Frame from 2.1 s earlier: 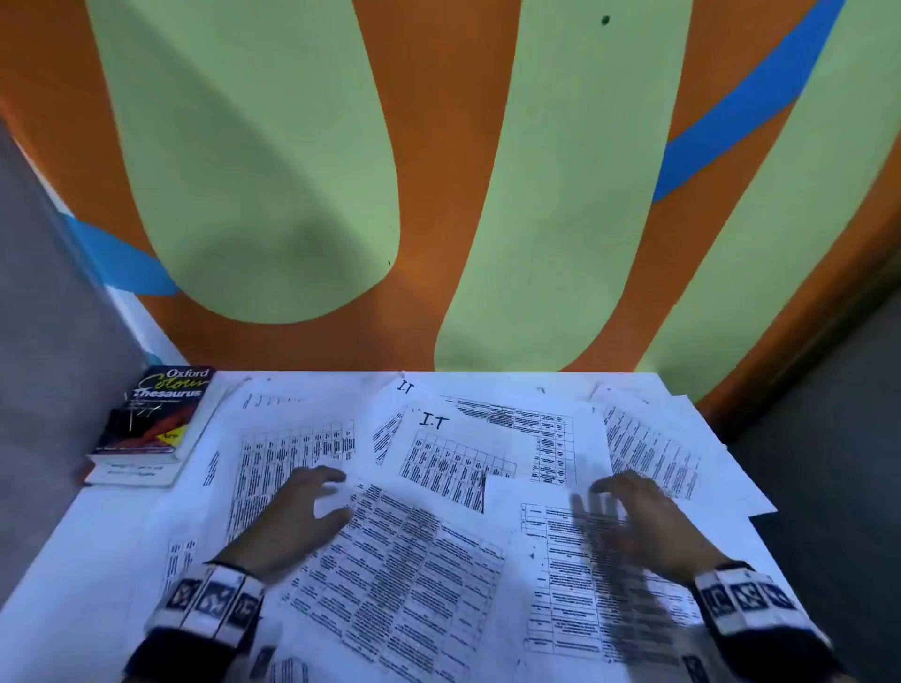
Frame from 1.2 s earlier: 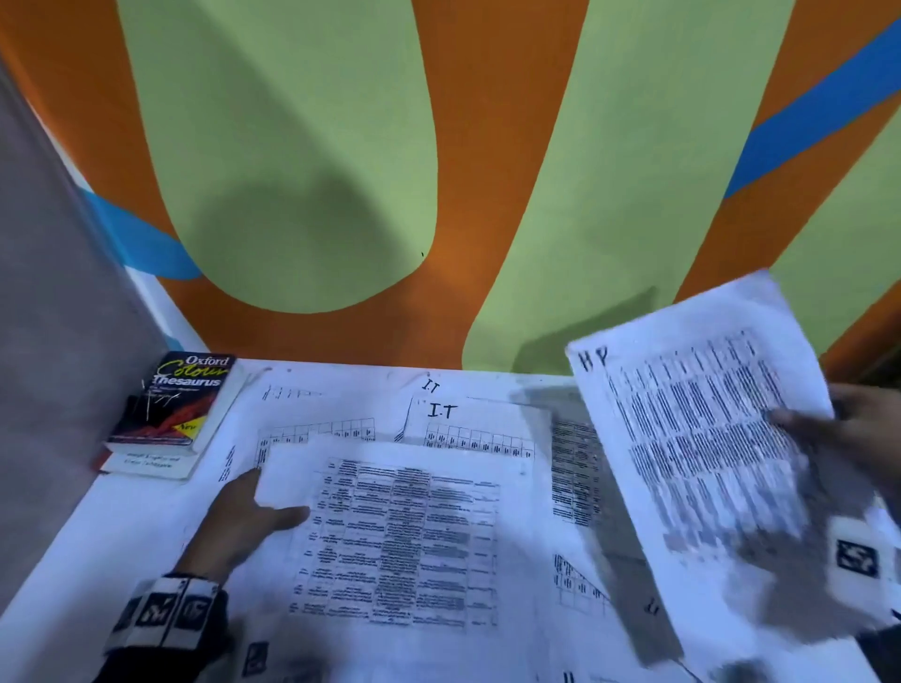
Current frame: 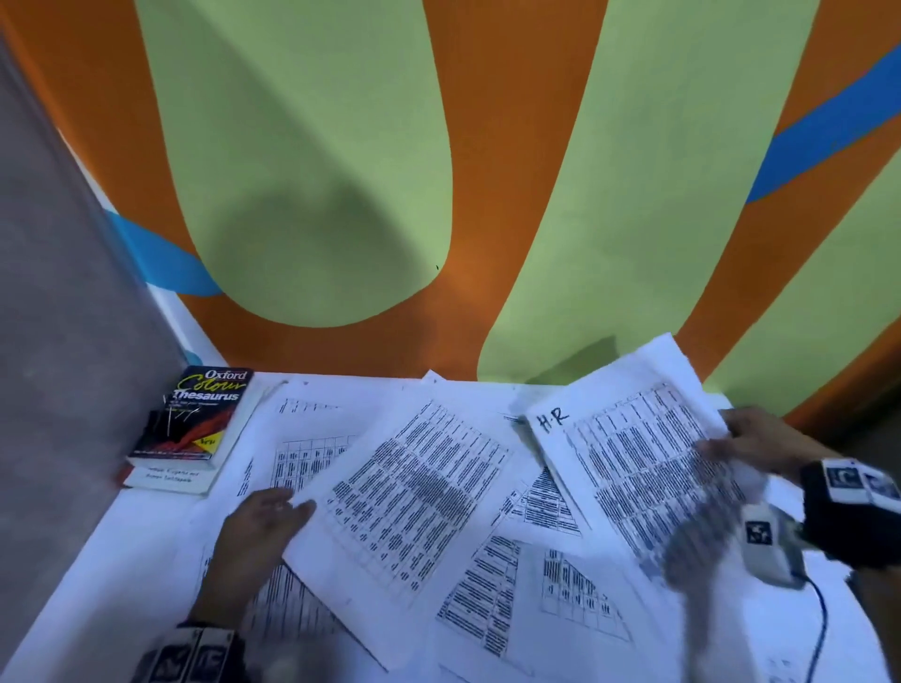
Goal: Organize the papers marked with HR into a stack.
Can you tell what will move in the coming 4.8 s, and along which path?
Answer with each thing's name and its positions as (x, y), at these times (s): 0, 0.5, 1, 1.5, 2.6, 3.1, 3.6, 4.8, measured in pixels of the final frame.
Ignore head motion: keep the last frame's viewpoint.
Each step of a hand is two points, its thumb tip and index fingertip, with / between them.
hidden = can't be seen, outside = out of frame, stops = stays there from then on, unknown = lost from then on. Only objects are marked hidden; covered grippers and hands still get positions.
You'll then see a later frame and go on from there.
stack of printed papers marked HR and IT: (650, 479) (597, 494) (608, 475) (678, 311) (465, 347) (460, 378) (445, 375) (441, 367)
printed table sheet: (408, 507) (426, 500) (424, 496) (435, 470) hidden hidden hidden hidden
hole-punched printed sheets marked IT: (765, 530) (765, 530) (765, 530) (765, 530) (765, 530) (765, 530) (765, 530) (820, 526)
left hand: (322, 510)/(299, 492) (379, 491)/(364, 480) (371, 485)/(357, 496) (381, 483)/(387, 458) (409, 361)/(380, 319) (399, 365)/(375, 341) (389, 371)/(383, 399) (407, 367)/(383, 398)
right hand: (699, 450)/(712, 453) (594, 438)/(598, 425) (627, 415)/(618, 407) (735, 248)/(770, 263) (526, 355)/(567, 314) (526, 371)/(540, 350) (528, 431)/(540, 391) outside

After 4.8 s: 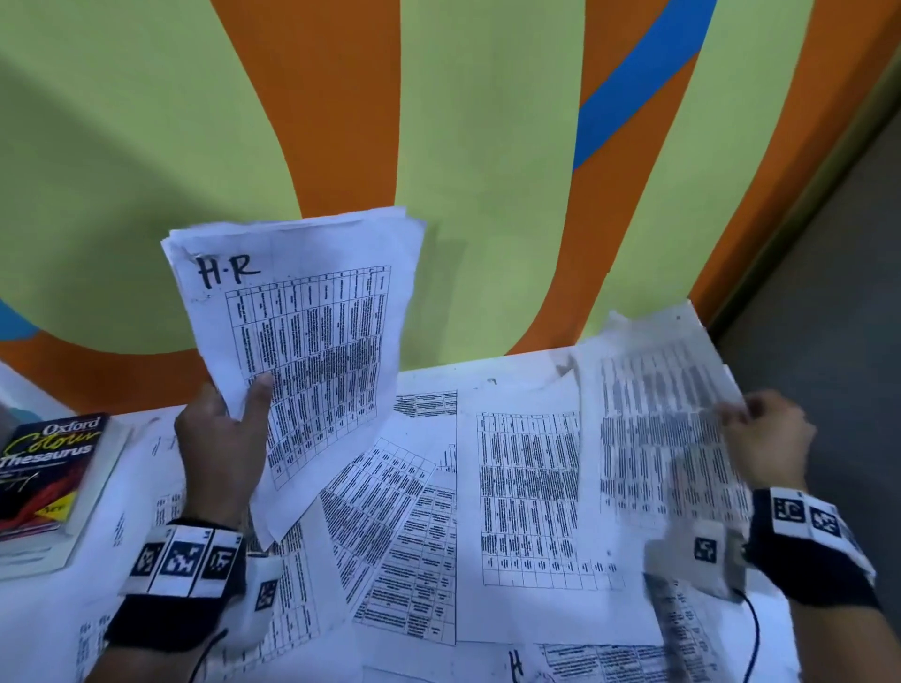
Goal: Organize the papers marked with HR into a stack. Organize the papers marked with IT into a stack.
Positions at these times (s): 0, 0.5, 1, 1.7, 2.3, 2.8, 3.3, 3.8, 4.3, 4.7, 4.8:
stack of printed papers marked HR and IT: (303, 366) (323, 371) (315, 368) (314, 368) (284, 366) (324, 329) (387, 286) (371, 348) (375, 356) (255, 306) (245, 300)
hole-punched printed sheets marked IT: (664, 437) (662, 379) (696, 251) (517, 474) (525, 443) (512, 251) hidden hidden hidden hidden hidden
left hand: (270, 374)/(250, 412) (283, 373)/(263, 403) (281, 372)/(256, 391) (273, 376)/(261, 413) (245, 370)/(226, 415) (304, 327)/(305, 318) (334, 304)/(333, 298) (328, 329)/(306, 342) (343, 352)/(320, 343) (242, 317)/(212, 362) (236, 314)/(208, 362)
right hand: (725, 403)/(733, 407) (727, 368)/(726, 364) (757, 231)/(746, 236) (558, 471)/(585, 450) (576, 428)/(580, 430) (576, 270)/(589, 278) (460, 266)/(479, 248) (448, 308)/(465, 273) (446, 333)/(455, 290) (473, 470)/(483, 439) (444, 463)/(461, 435)

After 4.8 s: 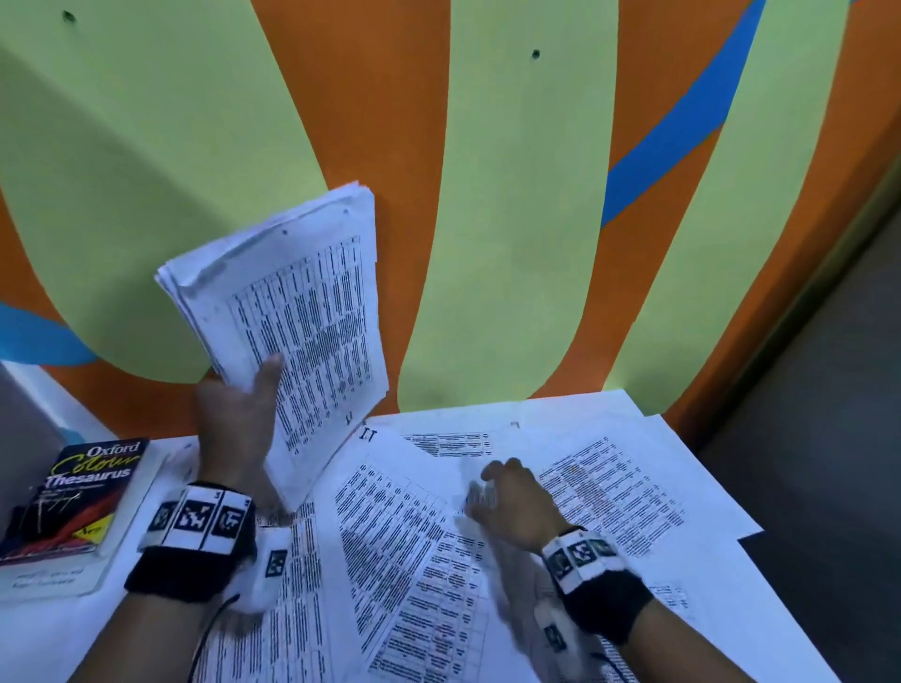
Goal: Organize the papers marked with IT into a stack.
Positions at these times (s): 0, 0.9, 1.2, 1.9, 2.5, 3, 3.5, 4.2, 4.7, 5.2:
stack of printed papers marked HR and IT: (293, 341) (110, 397) (64, 416) (80, 470) (12, 488) (85, 457) (189, 419) (313, 421) (271, 408) (463, 502)
printed sheets marked I.T in the corner: (439, 606) (396, 373) (388, 464) (402, 602) (431, 589) (410, 620) (626, 525) (449, 651) (587, 484) (505, 537)
left hand: (283, 353)/(255, 398) (83, 417)/(77, 427) (20, 441)/outside (16, 505)/(3, 503) outside (42, 487)/(31, 479) (157, 429)/(145, 457) (273, 425)/(258, 449) (234, 411)/(218, 451) (385, 431)/(394, 415)
right hand: (467, 507)/(485, 479) (525, 211)/(537, 230) (424, 297)/(442, 318) (415, 522)/(431, 497) (423, 512)/(437, 512) (428, 527)/(417, 495) (640, 420)/(649, 423) (503, 562)/(516, 539) (613, 405)/(615, 411) (542, 439)/(532, 438)

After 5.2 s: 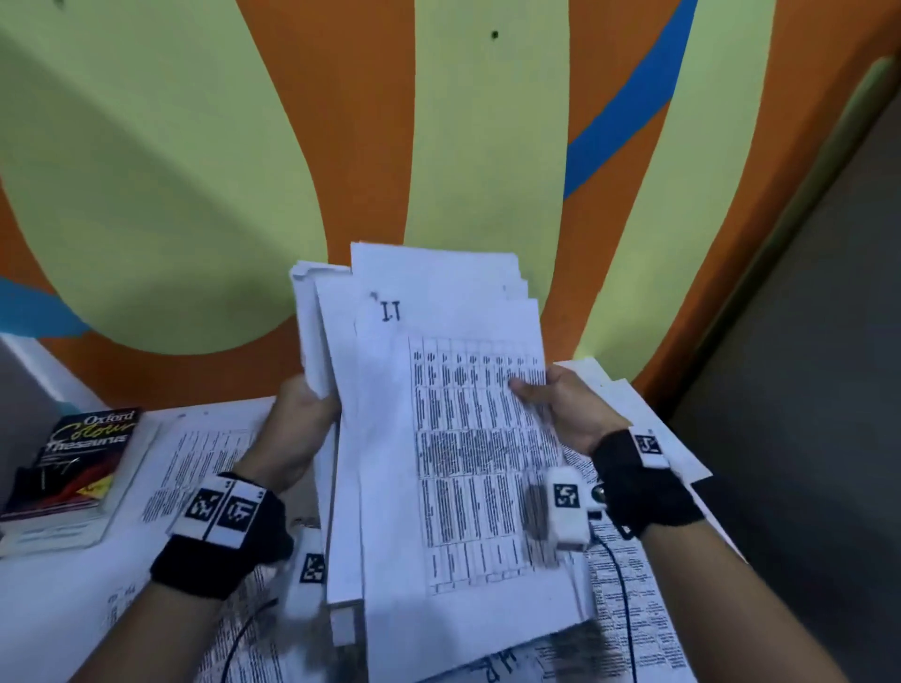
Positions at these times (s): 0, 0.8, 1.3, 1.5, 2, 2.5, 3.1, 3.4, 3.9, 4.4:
stack of printed papers marked HR and IT: (436, 444) (430, 392) (425, 403) (419, 390) (408, 397) (389, 386) (363, 376) (336, 364) (208, 342) (208, 347)
printed sheets marked I.T at top centre: (626, 606) (626, 606) (626, 606) (626, 606) (626, 606) (626, 606) (590, 595) (614, 477) (418, 456) (402, 453)
left hand: (365, 380)/(373, 367) (382, 380)/(357, 364) (375, 378)/(352, 359) (370, 361)/(348, 366) (353, 372)/(335, 353) (349, 375)/(312, 423) (323, 374)/(312, 393) (294, 366)/(287, 395) (174, 353)/(162, 394) (163, 365)/(143, 399)
right hand: (509, 390)/(498, 388) (476, 367)/(538, 311) (487, 359)/(531, 297) (496, 350)/(515, 282) (478, 354)/(497, 307) (492, 466)/(486, 411) (593, 517)/(582, 513) (650, 426)/(672, 425) (453, 404)/(460, 394) (439, 414)/(436, 388)

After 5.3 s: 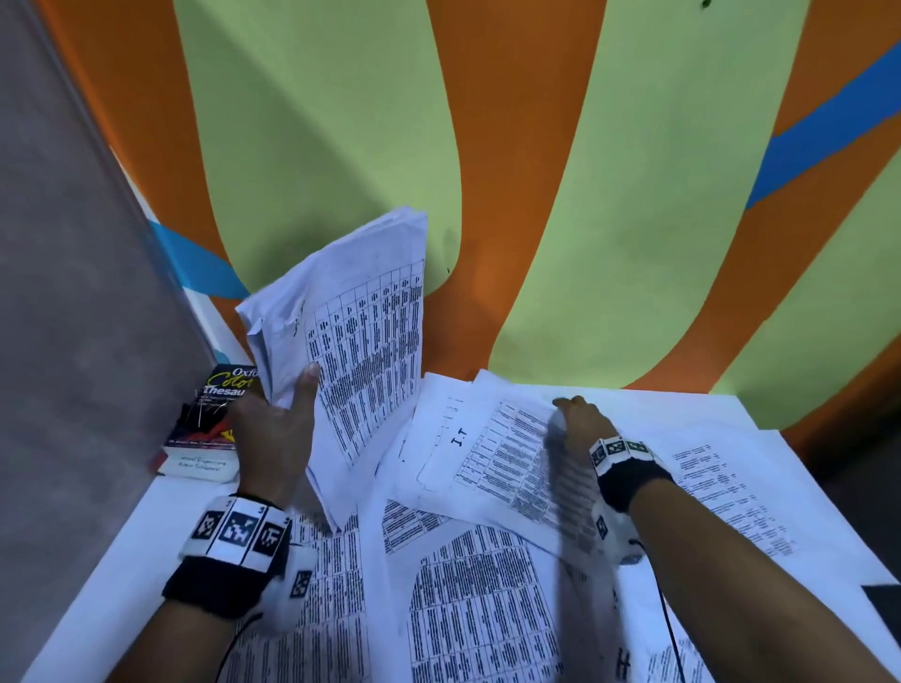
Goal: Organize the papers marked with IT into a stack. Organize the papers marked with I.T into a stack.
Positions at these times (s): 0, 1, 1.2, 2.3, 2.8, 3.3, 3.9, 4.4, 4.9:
stack of printed papers marked HR and IT: (352, 355) (327, 375) (310, 367) (135, 323) (197, 326) (394, 398) (471, 355) (479, 397) (470, 396)
printed sheets marked I.T at top centre: (524, 472) (557, 509) (590, 428) (259, 603) (405, 481) (438, 443) hidden hidden hidden
left hand: (315, 363)/(296, 389) (284, 381)/(271, 409) (274, 378)/(267, 415) (65, 343)/(71, 359) (160, 339)/(153, 361) (372, 376)/(387, 373) (406, 354)/(371, 400) (425, 355)/(375, 309) (419, 359)/(409, 367)
right hand: (572, 434)/(557, 400) (634, 466)/(641, 481) (661, 422)/(669, 436) (359, 529)/(378, 499) (512, 454)/(534, 459) (530, 415)/(530, 413) (538, 380)/(556, 349) (561, 370)/(634, 299) (552, 360)/(564, 331)

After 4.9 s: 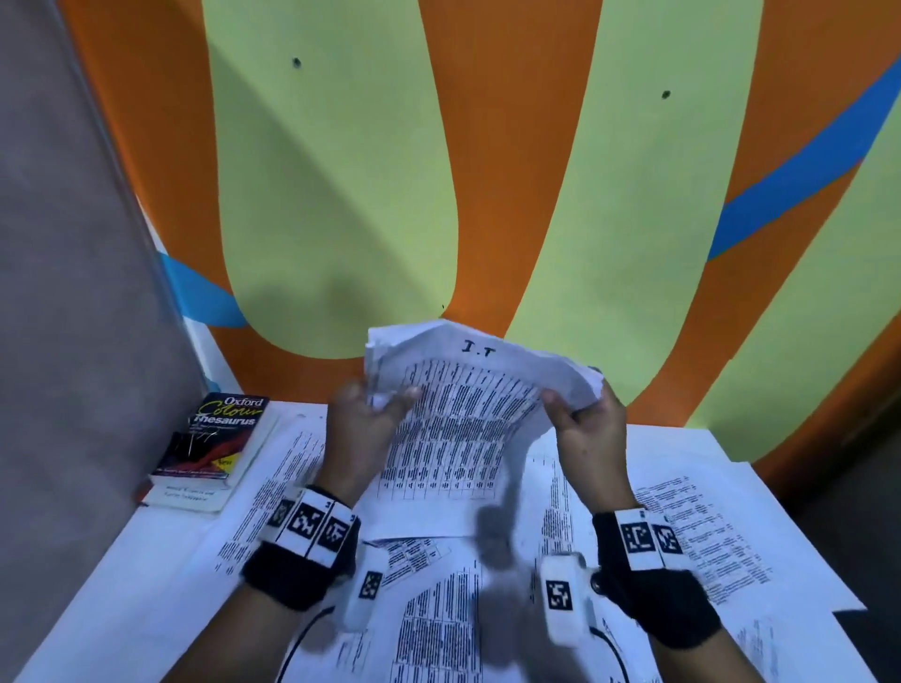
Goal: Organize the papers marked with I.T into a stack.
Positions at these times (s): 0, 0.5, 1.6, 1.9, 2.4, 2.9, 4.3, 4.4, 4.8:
stack of printed papers marked HR and IT: (467, 423) (457, 416) (246, 315) (234, 325) (166, 298) (166, 337) (112, 318) (125, 318) (178, 272)
printed table sheets marked I.T: (275, 493) (275, 493) (271, 512) (306, 496) (315, 509) (298, 570) (260, 598) (241, 596) (216, 325)
left hand: (420, 387)/(412, 394) (412, 409)/(383, 434) (195, 337)/(175, 353) (171, 336)/(146, 328) (116, 312)/(87, 321) (112, 353)/(98, 363) (113, 343)/(76, 365) (112, 338)/(88, 373) (176, 369)/(200, 368)
right hand: (543, 389)/(553, 363) (518, 435)/(535, 414) (374, 492)/(393, 481) (425, 435)/(425, 435) (374, 426)/(373, 428) (344, 498)/(318, 470) (290, 566)/(274, 558) (294, 541)/(278, 540) (396, 326)/(394, 316)

